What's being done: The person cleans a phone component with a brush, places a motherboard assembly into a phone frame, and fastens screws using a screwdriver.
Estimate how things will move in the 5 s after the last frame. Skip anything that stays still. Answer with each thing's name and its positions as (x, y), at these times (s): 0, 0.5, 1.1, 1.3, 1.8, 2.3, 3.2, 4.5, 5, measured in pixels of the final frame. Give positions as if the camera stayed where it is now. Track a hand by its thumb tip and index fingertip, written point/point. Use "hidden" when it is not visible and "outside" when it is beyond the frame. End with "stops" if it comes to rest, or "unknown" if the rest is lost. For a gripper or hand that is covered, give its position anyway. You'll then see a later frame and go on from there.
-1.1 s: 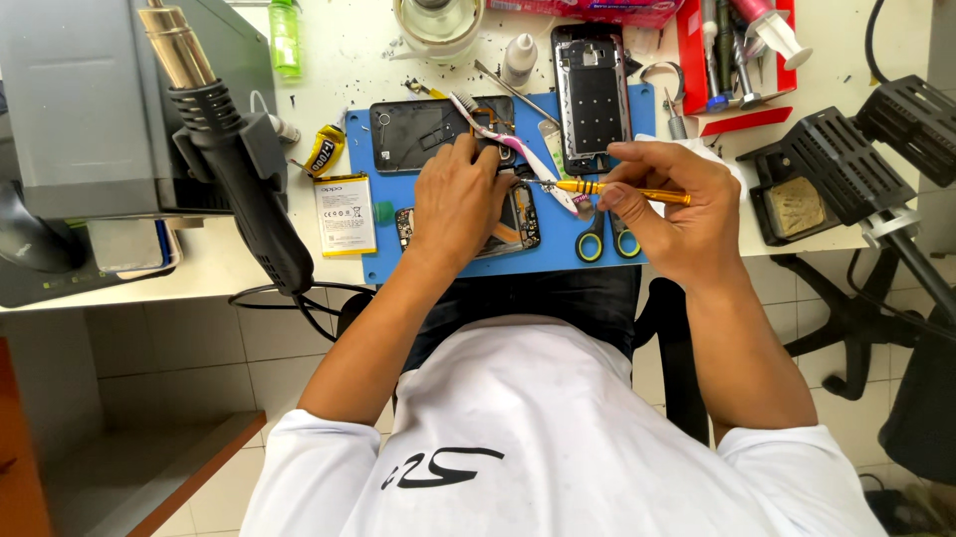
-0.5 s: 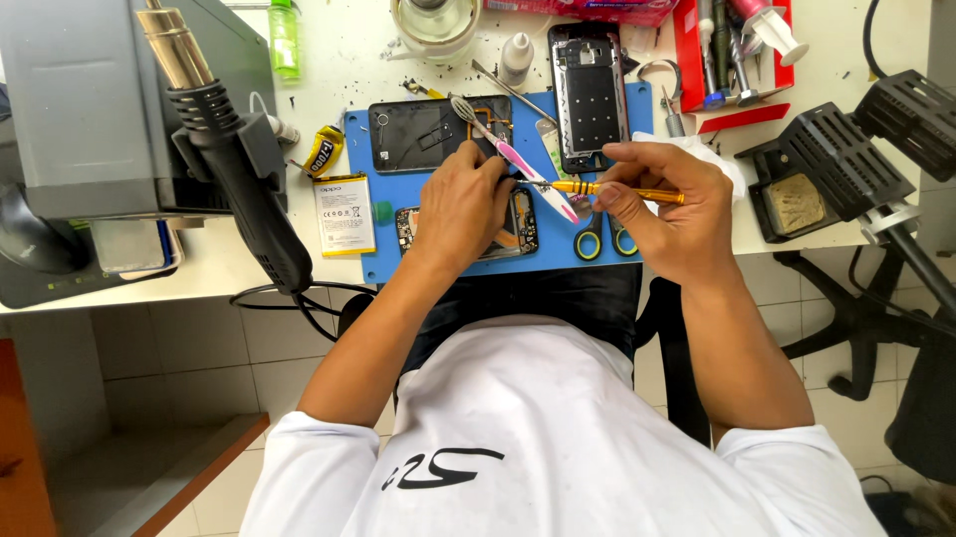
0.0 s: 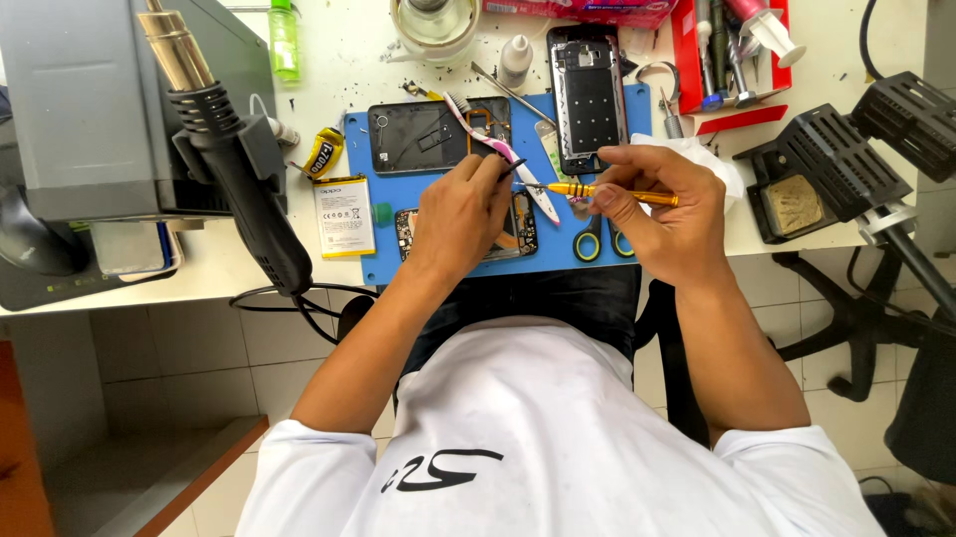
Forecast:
gold precision screwdriver: (605, 192) (575, 176) stops
small black phone component: (509, 167) (521, 202) (521, 207) (506, 187) (501, 177) (518, 191) (519, 202) stops
pink and white toothbrush: (508, 154) (517, 136) stops
left hand: (504, 181)/(501, 182) (523, 232)/(518, 215) (524, 229)/(517, 189) (503, 190)/(507, 182) (479, 181)/(494, 163) (499, 191)/(512, 183) (519, 212)/(530, 210) (530, 227)/(525, 211) (527, 222)/(526, 212)
right hand: (596, 191)/(598, 156) (586, 167)/(579, 157) (592, 167)/(589, 152) (593, 166)/(591, 151) (596, 167)/(592, 151) (595, 166)/(591, 152) (593, 168)/(589, 154) stops

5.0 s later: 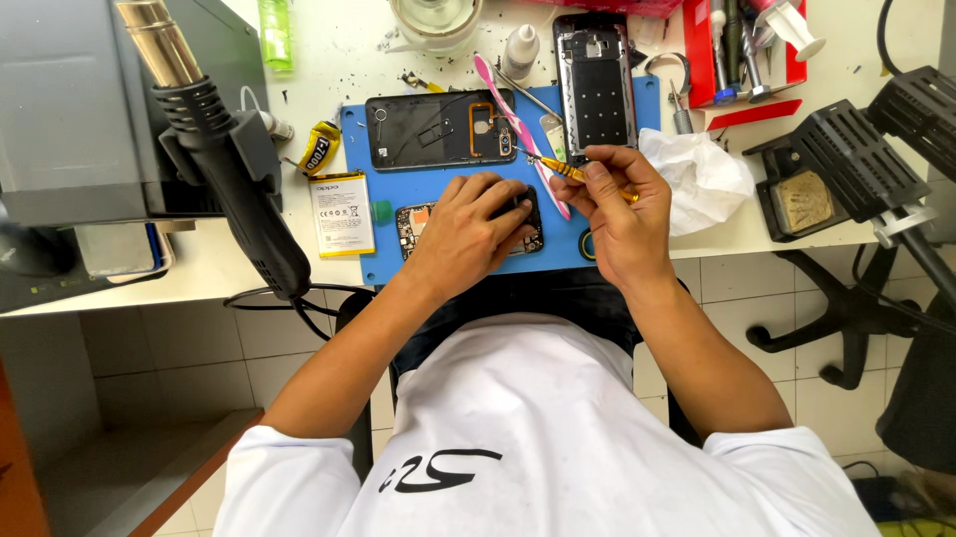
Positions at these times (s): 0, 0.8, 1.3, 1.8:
gold precision screwdriver: (584, 178) (585, 177) (584, 179) (624, 193)
left hand: (529, 222)/(527, 212) (535, 229)/(534, 215) (522, 220)/(529, 210) (499, 200)/(505, 193)
right hand: (595, 167)/(589, 154) (594, 169)/(588, 156) (592, 170)/(587, 156) (622, 182)/(627, 158)

